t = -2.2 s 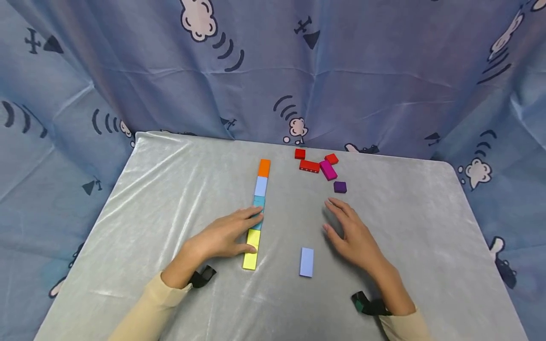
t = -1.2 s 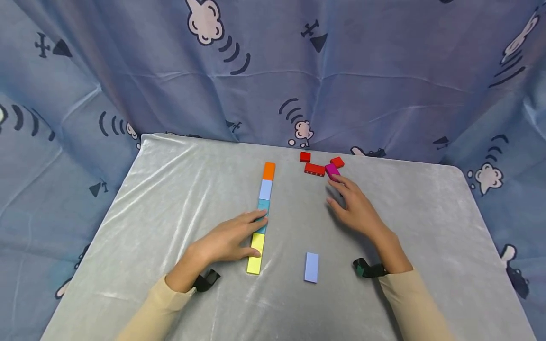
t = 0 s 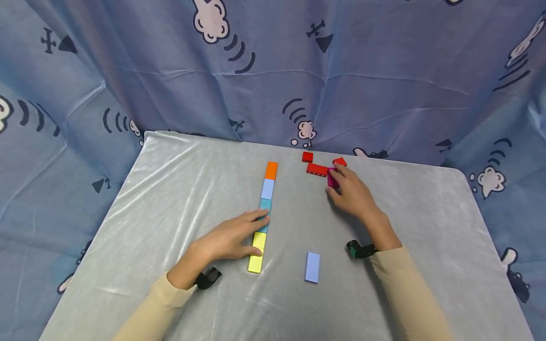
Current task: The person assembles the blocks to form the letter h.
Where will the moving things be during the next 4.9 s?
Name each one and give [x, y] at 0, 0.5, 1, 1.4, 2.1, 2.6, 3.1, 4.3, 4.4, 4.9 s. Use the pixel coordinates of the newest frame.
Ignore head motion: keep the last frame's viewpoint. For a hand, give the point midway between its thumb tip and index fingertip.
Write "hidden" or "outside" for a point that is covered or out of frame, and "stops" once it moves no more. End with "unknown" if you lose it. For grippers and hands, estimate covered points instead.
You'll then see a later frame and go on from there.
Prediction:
magenta rectangular block: [332, 178] [329, 183] [327, 192] [323, 200] [317, 218] [314, 231] [314, 234] [314, 241] stops
right hand: [337, 180] [336, 183] [334, 192] [330, 200] [324, 219] [320, 235] [321, 238] [322, 245] [323, 246] [319, 248]

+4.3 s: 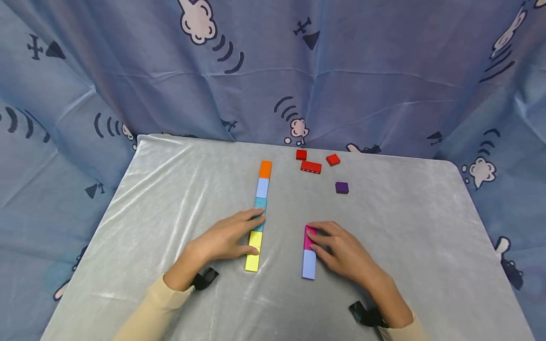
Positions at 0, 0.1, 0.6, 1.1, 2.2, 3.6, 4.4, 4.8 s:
right hand: [318, 241] [319, 242] [315, 244] [314, 245] [322, 227] [345, 186] [343, 189] [347, 188]

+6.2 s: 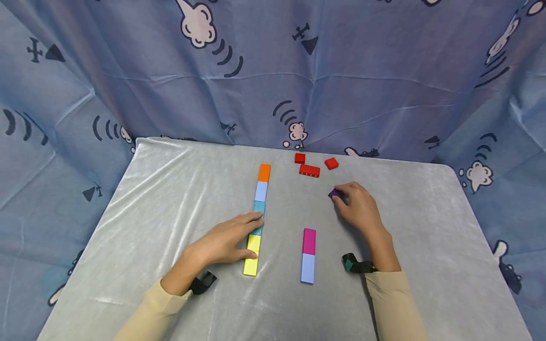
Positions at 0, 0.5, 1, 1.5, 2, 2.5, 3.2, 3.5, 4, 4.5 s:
small dark purple block: [335, 194] [332, 195] [325, 195] [318, 201] [311, 210] [312, 215] [312, 220] stops
right hand: [344, 192] [340, 193] [332, 195] [325, 201] [318, 211] [319, 216] [319, 220] stops

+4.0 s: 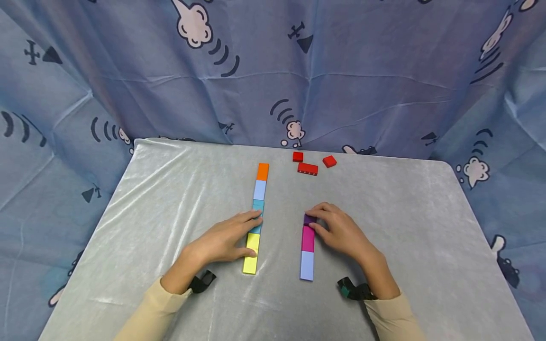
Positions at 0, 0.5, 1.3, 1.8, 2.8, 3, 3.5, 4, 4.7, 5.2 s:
right hand: [317, 219] [316, 220] [315, 220] [320, 213] [323, 200] [323, 196] [323, 190] [319, 195] [315, 223] [312, 229]

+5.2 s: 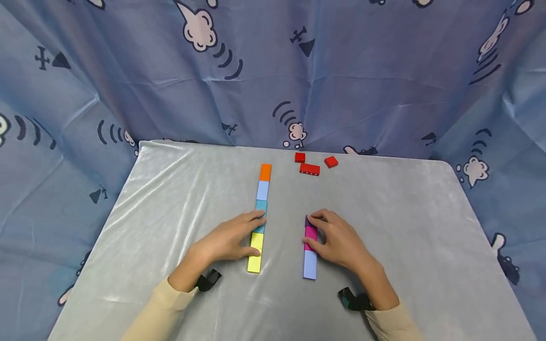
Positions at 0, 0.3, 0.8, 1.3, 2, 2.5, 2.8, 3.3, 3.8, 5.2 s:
right hand: [314, 228] [313, 229] [315, 236] [316, 240] [314, 241] [314, 242] [314, 243] [315, 245] stops

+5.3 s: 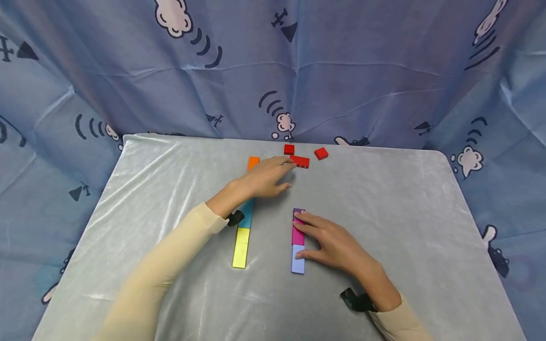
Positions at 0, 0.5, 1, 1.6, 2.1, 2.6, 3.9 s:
long red studded block: [299, 162] [304, 162] [305, 164] [304, 169] [299, 174] [294, 180] [274, 201]
left hand: [303, 175] [314, 167] [316, 167] [314, 168] [309, 175] [303, 180] [285, 198]

